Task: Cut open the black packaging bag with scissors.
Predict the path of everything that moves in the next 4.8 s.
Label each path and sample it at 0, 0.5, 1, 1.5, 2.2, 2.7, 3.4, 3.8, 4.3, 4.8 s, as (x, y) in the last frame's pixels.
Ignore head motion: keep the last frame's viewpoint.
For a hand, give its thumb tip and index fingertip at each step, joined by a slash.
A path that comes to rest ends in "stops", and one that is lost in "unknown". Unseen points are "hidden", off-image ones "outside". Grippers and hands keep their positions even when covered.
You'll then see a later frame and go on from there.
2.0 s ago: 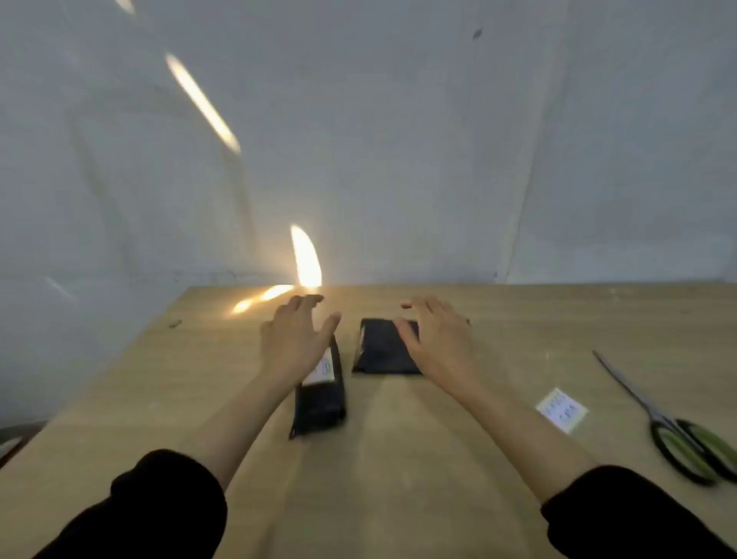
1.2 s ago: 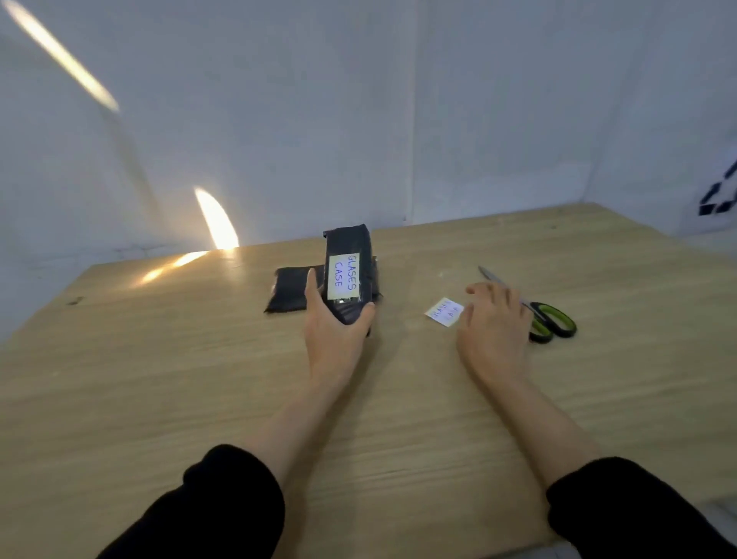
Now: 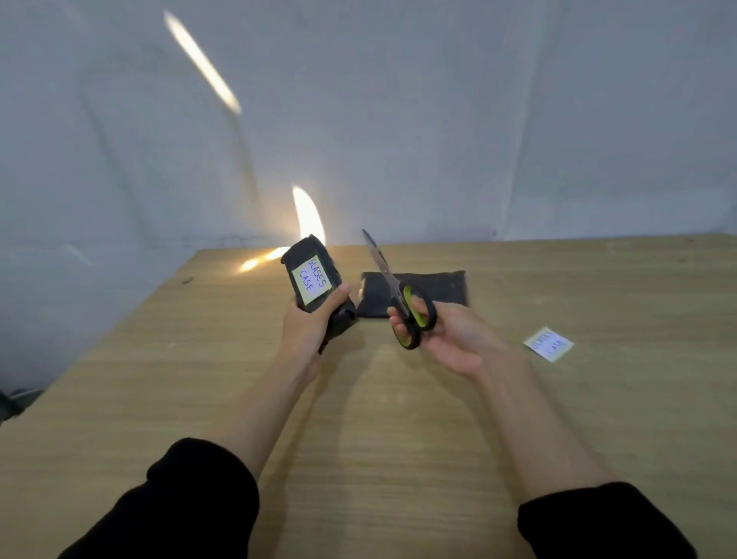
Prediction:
black plastic packaging bag: (319, 288) (299, 292) (292, 296) (289, 295) (290, 293) (307, 289) (298, 284) (298, 282) (298, 286) (314, 284)
scissors with black and green handles: (401, 297) (377, 327) (376, 354) (372, 350) (364, 357) (373, 341) (374, 351) (366, 355) (355, 341) (359, 328)
paper label reading GLASES CASE: (311, 280) (291, 281) (281, 286) (279, 284) (278, 281) (298, 279) (288, 274) (287, 273) (287, 274) (303, 273)
left hand: (350, 287)/(333, 285) (297, 288)/(297, 290) (288, 288)/(290, 293) (288, 286)/(289, 292) (294, 286)/(302, 287) (306, 285)/(309, 286) (292, 280)/(300, 283) (293, 279)/(302, 280) (294, 280)/(307, 283) (309, 280)/(319, 286)
right hand: (406, 303)/(394, 307) (363, 317)/(355, 341) (360, 339)/(358, 372) (355, 342)/(358, 370) (343, 336)/(342, 371) (355, 321)/(353, 357) (356, 334)/(357, 371) (334, 361)/(373, 368) (339, 321)/(342, 357) (349, 302)/(338, 340)

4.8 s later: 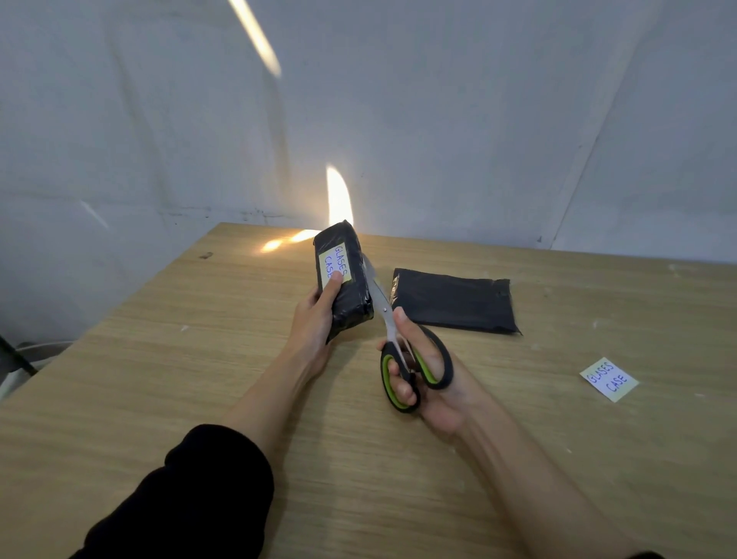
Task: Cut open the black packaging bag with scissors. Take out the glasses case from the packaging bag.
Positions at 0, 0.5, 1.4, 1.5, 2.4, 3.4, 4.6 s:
black plastic packaging bag: (346, 279) (350, 279) (354, 280) (353, 279) (326, 275) (366, 307) (359, 341)
scissors with black and green handles: (398, 339) (397, 318) (415, 283) (418, 282) (417, 332) (413, 373) (413, 373)
paper label reading GLASES CASE: (334, 265) (342, 267) (347, 269) (348, 269) (314, 265) (365, 299) (354, 330)
left hand: (341, 274)/(349, 281) (349, 278)/(354, 282) (352, 282)/(357, 283) (352, 281)/(355, 282) (323, 272)/(330, 274) (354, 301)/(359, 290) (357, 275)/(354, 277)
right hand: (393, 310)/(371, 347) (396, 288)/(375, 328) (415, 253)/(391, 294) (416, 252)/(390, 294) (397, 347)/(426, 325) (378, 287)/(391, 270) (392, 289)/(393, 282)

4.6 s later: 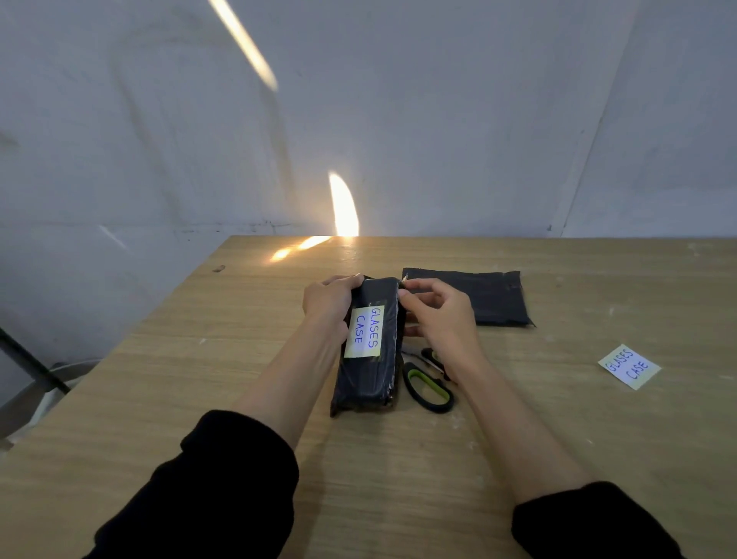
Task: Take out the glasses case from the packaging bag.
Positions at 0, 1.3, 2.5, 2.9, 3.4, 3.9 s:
black plastic packaging bag: (371, 343) (384, 342) (385, 332) (381, 332) (384, 345) (376, 339)
black hard glasses case: hidden hidden (389, 285) (381, 283) (402, 313) (402, 320)
left hand: (365, 278)/(362, 280) (392, 272)/(383, 287) (369, 262)/(361, 274) (357, 256)/(352, 266) (365, 272)/(366, 285) (373, 271)/(361, 286)
right hand: (399, 290)/(401, 282) (424, 280)/(419, 294) (372, 276)/(392, 270) (371, 274)/(383, 265) (395, 285)/(399, 292) (401, 284)/(401, 291)

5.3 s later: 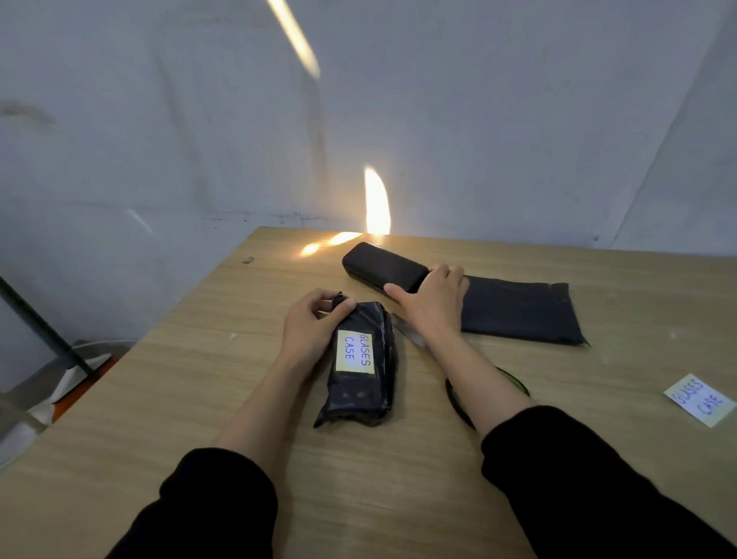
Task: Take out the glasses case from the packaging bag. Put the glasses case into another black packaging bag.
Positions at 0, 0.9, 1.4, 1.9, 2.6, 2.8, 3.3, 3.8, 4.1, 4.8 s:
black plastic packaging bag: (360, 364) (423, 380) (412, 391) (428, 385) (443, 368) (440, 373) (430, 375) (433, 381) (437, 378) (425, 373)
paper label reading GLASES CASE: (355, 352) (409, 362) (404, 375) (419, 364) (439, 341) (440, 343) hidden hidden hidden hidden
left hand: (356, 298)/(348, 299) (385, 297)/(373, 301) (380, 296)/(383, 308) (376, 294)/(361, 320) (401, 348)/(413, 316) (396, 362)/(412, 327) (415, 350)/(397, 306) (422, 356)/(405, 316) (423, 355)/(409, 314) (409, 333)/(403, 316)
right hand: (388, 278)/(434, 269) (406, 341)/(425, 305) (422, 336)/(426, 341) (429, 314)/(425, 321) (420, 316)/(409, 307) (426, 314)/(426, 298) (424, 346)/(426, 338) (433, 345)/(434, 350) (442, 333)/(441, 340) (418, 328)/(426, 329)

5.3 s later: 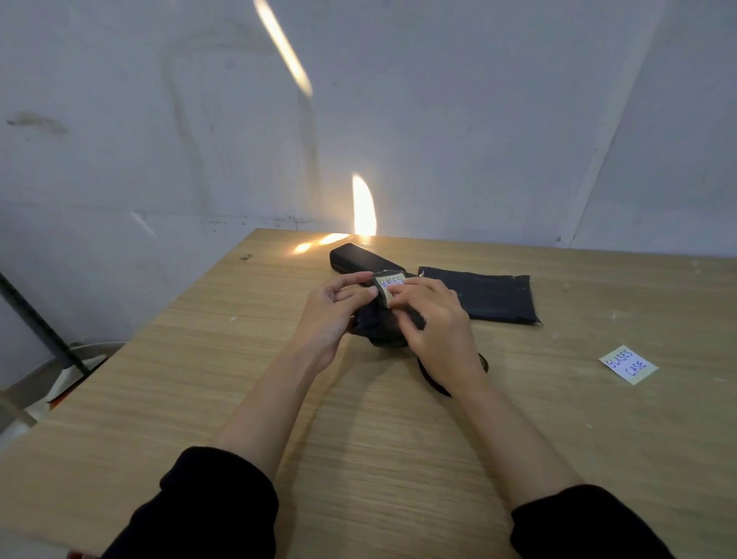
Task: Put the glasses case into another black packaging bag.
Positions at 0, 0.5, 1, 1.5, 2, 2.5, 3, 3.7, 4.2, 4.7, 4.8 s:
black plastic packaging bag: (380, 320) (392, 328) (389, 332) (389, 330) (376, 317) (359, 316) (365, 325) (363, 324) (363, 333) (362, 335) (356, 332)
paper label reading GLASES CASE: (391, 286) (387, 281) (389, 293) (391, 303) (393, 306) (385, 306) (384, 312) (387, 312) (386, 319) (383, 318) (380, 316)
left hand: (375, 290)/(375, 275) (383, 294)/(392, 295) (386, 300)/(395, 301) (379, 312)/(389, 310) (367, 309)/(372, 309) (342, 308)/(350, 308) (360, 320)/(372, 315) (377, 337)/(369, 263) (350, 321)/(359, 311) (359, 325)/(363, 314) (359, 309)/(366, 310)
right hand: (398, 313)/(394, 302) (389, 295)/(392, 287) (395, 301)/(393, 302) (402, 300)/(397, 303) (406, 297)/(402, 302) (406, 305)/(398, 305) (390, 304)/(386, 303) (389, 301)/(388, 307) (397, 305)/(392, 317) (394, 311)/(383, 292) (391, 307)/(376, 291)

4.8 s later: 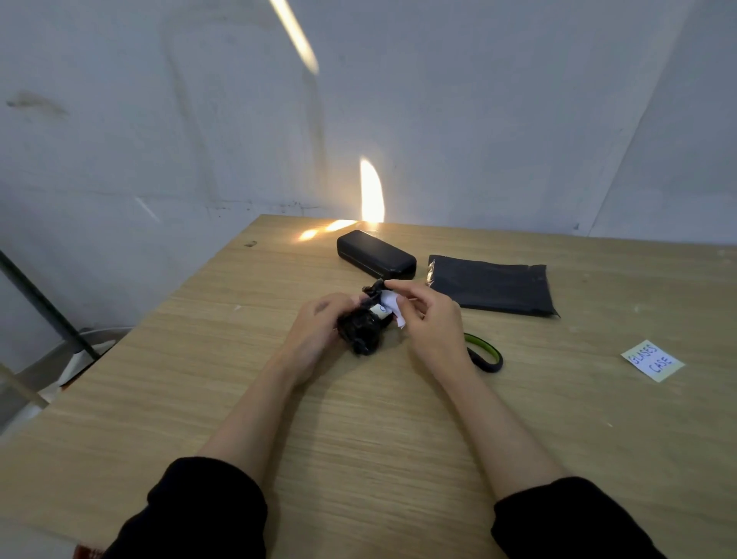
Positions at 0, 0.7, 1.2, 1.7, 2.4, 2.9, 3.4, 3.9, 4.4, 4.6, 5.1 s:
black plastic packaging bag: (364, 323) (366, 328) (370, 316) (369, 322) (364, 310) (320, 266) (319, 300) (303, 305) (333, 307) (335, 307) (315, 286)
paper label reading GLASES CASE: (389, 307) (383, 319) (405, 306) (400, 315) (429, 310) (416, 299) (333, 274) (320, 297) (336, 295) (341, 290) (358, 267)
left hand: (367, 299)/(375, 300) (376, 296)/(383, 301) (355, 295)/(363, 296) (386, 290)/(378, 267) (325, 286)/(334, 295) (332, 267)/(290, 243) (307, 303)/(297, 309) (294, 296)/(288, 288) (292, 311)/(320, 295) (299, 312)/(329, 278) (279, 296)/(283, 305)
right hand: (400, 297)/(385, 280) (385, 300)/(392, 296) (419, 287)/(413, 293) (400, 293)/(399, 288) (447, 290)/(442, 289) (426, 269)/(427, 278) (342, 282)/(336, 265) (326, 303)/(328, 290) (354, 288)/(353, 293) (364, 282)/(362, 288) (387, 260)/(384, 260)

